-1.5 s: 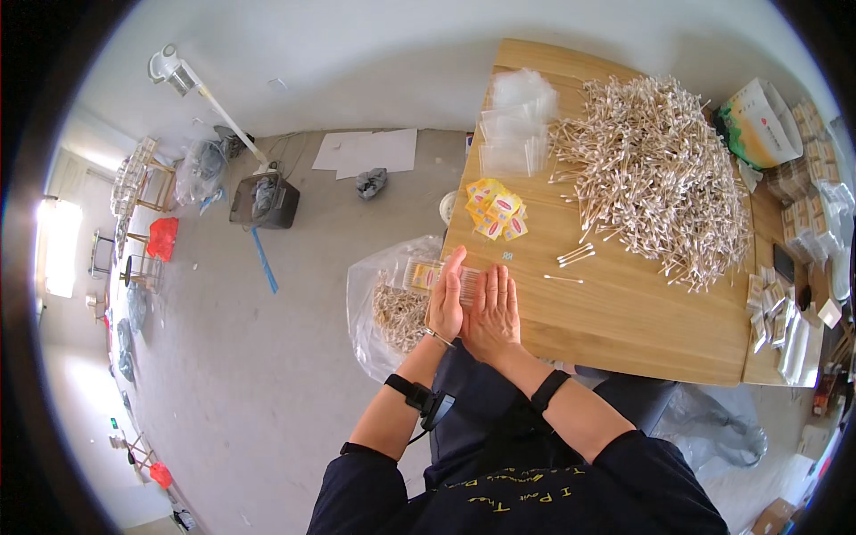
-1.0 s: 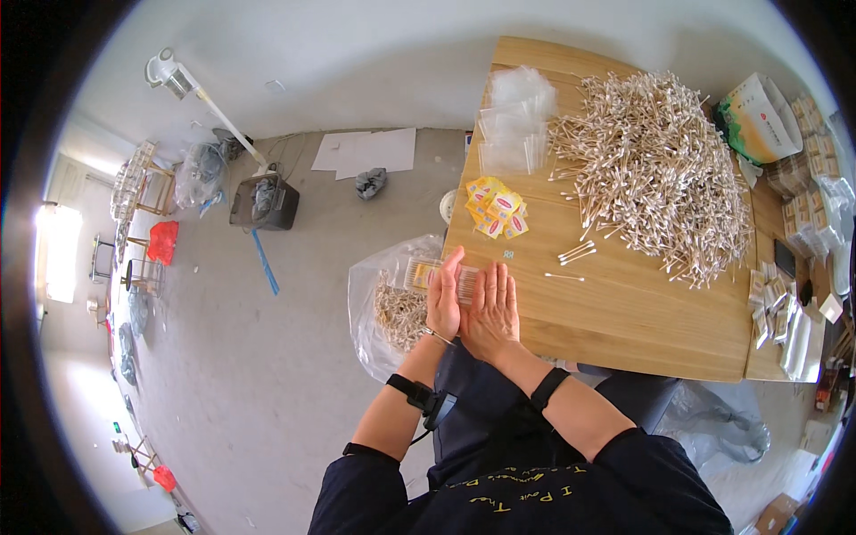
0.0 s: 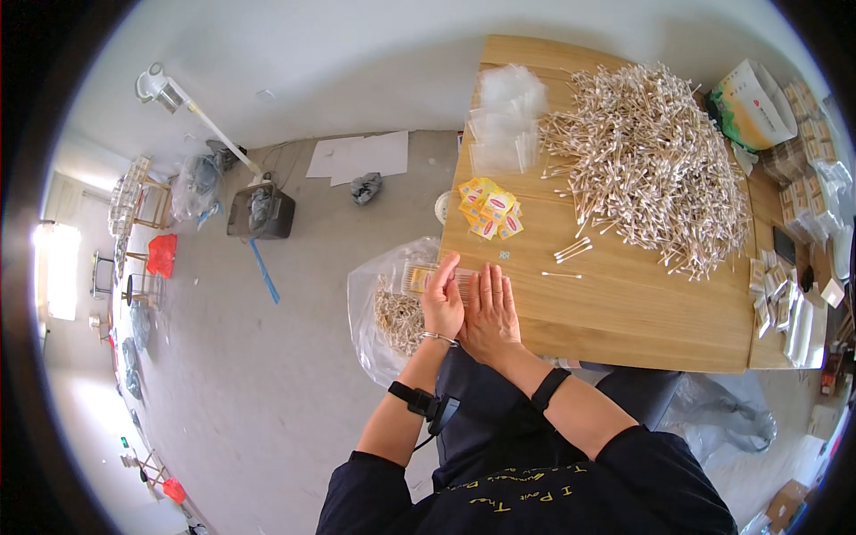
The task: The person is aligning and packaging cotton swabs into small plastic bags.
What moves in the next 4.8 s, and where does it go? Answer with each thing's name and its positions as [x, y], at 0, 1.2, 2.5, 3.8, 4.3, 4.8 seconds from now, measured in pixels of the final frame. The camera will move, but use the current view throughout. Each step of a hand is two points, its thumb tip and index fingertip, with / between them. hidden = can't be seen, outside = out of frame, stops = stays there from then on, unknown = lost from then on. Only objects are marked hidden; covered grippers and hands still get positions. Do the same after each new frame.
left hand: [453, 280]/[455, 255] [417, 266]/[416, 251] [397, 258]/[421, 246] [569, 221]/[569, 203] [556, 261]/[553, 252] [553, 287]/[556, 266]
right hand: [460, 313]/[478, 275] [444, 312]/[471, 271] [436, 281]/[454, 248] [608, 290]/[609, 286] [610, 288]/[612, 286] [611, 287]/[615, 282]

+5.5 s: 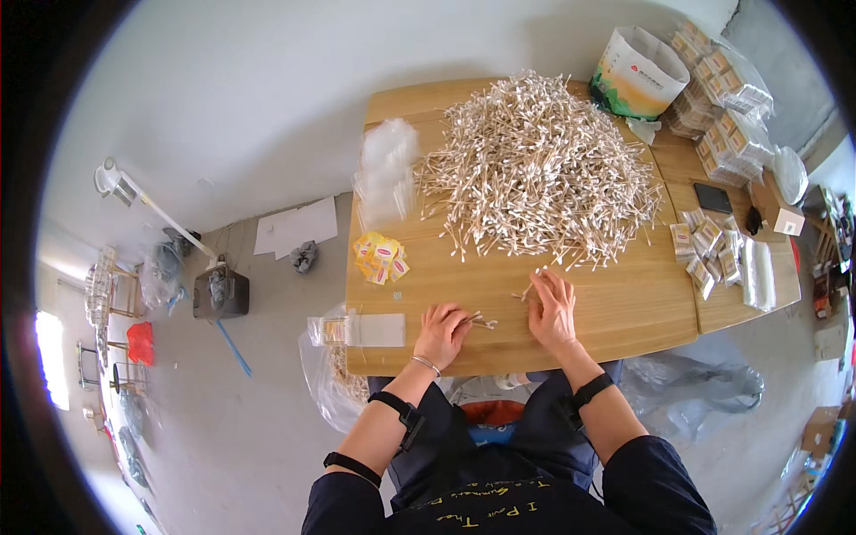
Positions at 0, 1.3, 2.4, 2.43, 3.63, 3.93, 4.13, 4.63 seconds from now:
bunch of cotton swabs: [479, 321] [468, 314] [468, 312] [469, 313] [457, 322] [460, 330] [457, 330] [472, 329]
left hand: [468, 326]/[468, 315] [470, 324]/[448, 289] [471, 323]/[435, 285] [472, 324]/[436, 285] [436, 306]/[432, 286] [431, 301]/[427, 287] [433, 302]/[429, 288] [452, 313]/[443, 290]
right hand: [535, 300]/[533, 281] [486, 296]/[485, 292] [470, 283]/[464, 278] [474, 283]/[469, 278] [466, 354]/[475, 307] [471, 335]/[481, 292] [468, 343]/[464, 305] [489, 323]/[494, 320]

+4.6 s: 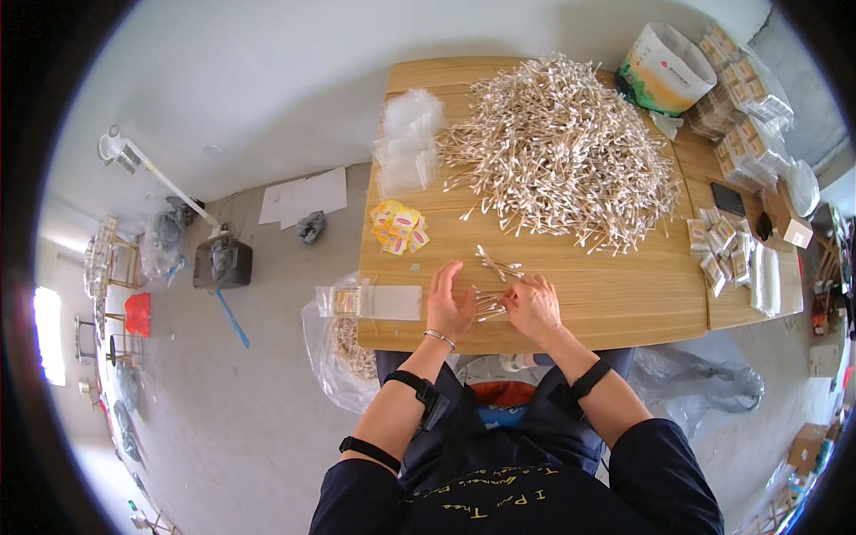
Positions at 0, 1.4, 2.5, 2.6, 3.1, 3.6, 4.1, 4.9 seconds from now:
left hand: [468, 288]/[460, 264] [460, 281]/[464, 269] [474, 285]/[472, 280] [472, 284]/[469, 279] [390, 285]/[391, 291] [362, 326]/[360, 319] [474, 308]/[473, 305] [350, 337]/[347, 333]
right hand: [505, 301]/[509, 298] [508, 287]/[513, 286] [487, 292]/[489, 287] [490, 290]/[492, 286] [491, 325]/[493, 308] [499, 315]/[501, 302] [499, 316]/[504, 271] [515, 312]/[506, 281]

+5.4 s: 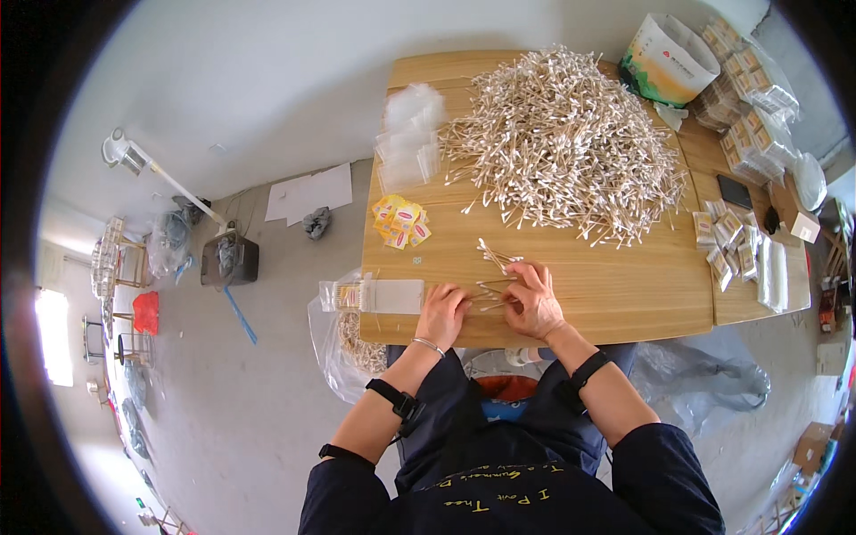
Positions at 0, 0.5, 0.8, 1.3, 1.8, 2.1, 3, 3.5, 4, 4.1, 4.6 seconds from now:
bunch of cotton swabs: [490, 296] [498, 284] [502, 285] [501, 290] [496, 292] [500, 293] [491, 291] [499, 282] [493, 280] [497, 279] [482, 278]
left hand: [466, 304]/[469, 292] [488, 289]/[488, 281] [492, 282]/[492, 277] [498, 286]/[499, 285] [488, 277]/[493, 277] [492, 286]/[497, 288] [451, 324]/[438, 294] [503, 305]/[470, 252] [500, 298]/[469, 252] [501, 299]/[471, 252] [463, 277]/[457, 253]
right hand: [512, 304]/[511, 297] [516, 292]/[515, 285] [516, 290]/[516, 285] [507, 297]/[504, 291] [504, 301]/[505, 300] [503, 298]/[496, 305] [501, 263]/[500, 258] [513, 256]/[508, 249] [515, 272]/[500, 264] [519, 277]/[505, 267] [483, 306]/[496, 259]

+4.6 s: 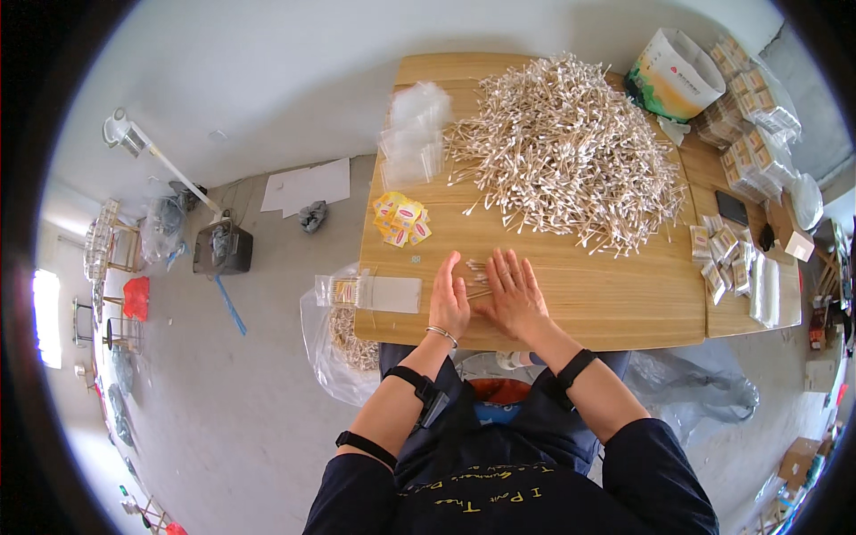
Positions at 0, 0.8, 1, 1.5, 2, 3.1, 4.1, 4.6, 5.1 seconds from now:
bunch of cotton swabs: [479, 281] [496, 283] [495, 285] [493, 286] [496, 285] [495, 288] [487, 294] [497, 300] [495, 300]
left hand: [460, 278]/[455, 254] [492, 304]/[476, 256] [489, 303]/[474, 263] [492, 306]/[475, 260] [488, 304]/[475, 271] [495, 313]/[489, 301] [497, 311]/[484, 272] [502, 316]/[495, 286] [503, 314]/[494, 289]
right hand: [479, 309]/[494, 262] [541, 295]/[547, 259] [525, 295]/[524, 268] [518, 298]/[519, 291] [525, 296]/[525, 291] [520, 300]/[520, 291] [507, 286]/[498, 272] [472, 232]/[468, 211] [498, 261]/[500, 251]

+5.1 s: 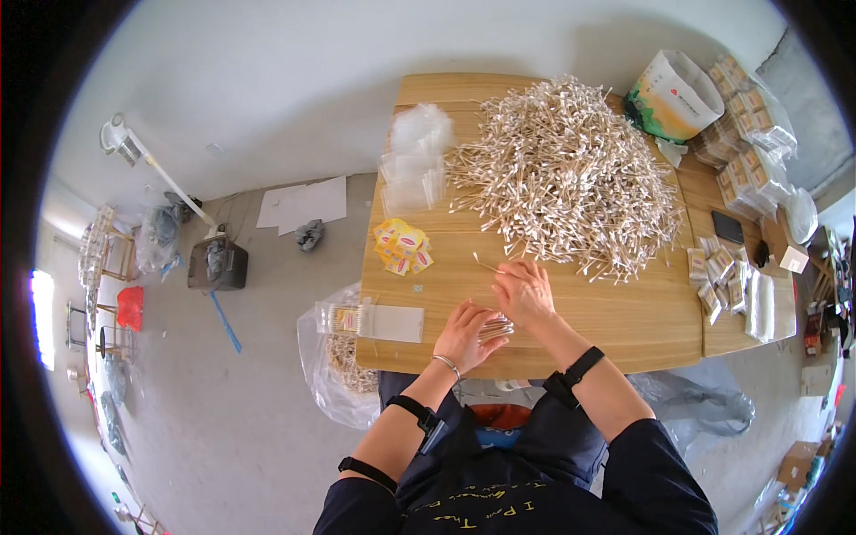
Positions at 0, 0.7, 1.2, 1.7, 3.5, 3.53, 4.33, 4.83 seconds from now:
bunch of cotton swabs: [495, 326] [497, 325] [496, 323] [492, 322] [473, 336] [473, 337] [481, 328] hidden
single cotton swab: [487, 263] [513, 273] [513, 273] [513, 273] [513, 273] [513, 273] [513, 273] hidden
left hand: [503, 340]/[495, 316] [500, 339]/[492, 318] [497, 336]/[488, 310] [484, 327]/[469, 290] [448, 317]/[454, 292] stops
right hand: [499, 288]/[500, 278] [535, 274]/[536, 265] [544, 266]/[546, 262] [517, 299]/[509, 291] [474, 366]/[484, 321] [474, 363]/[484, 319] [493, 325]/[492, 311] [496, 306]/[494, 299]

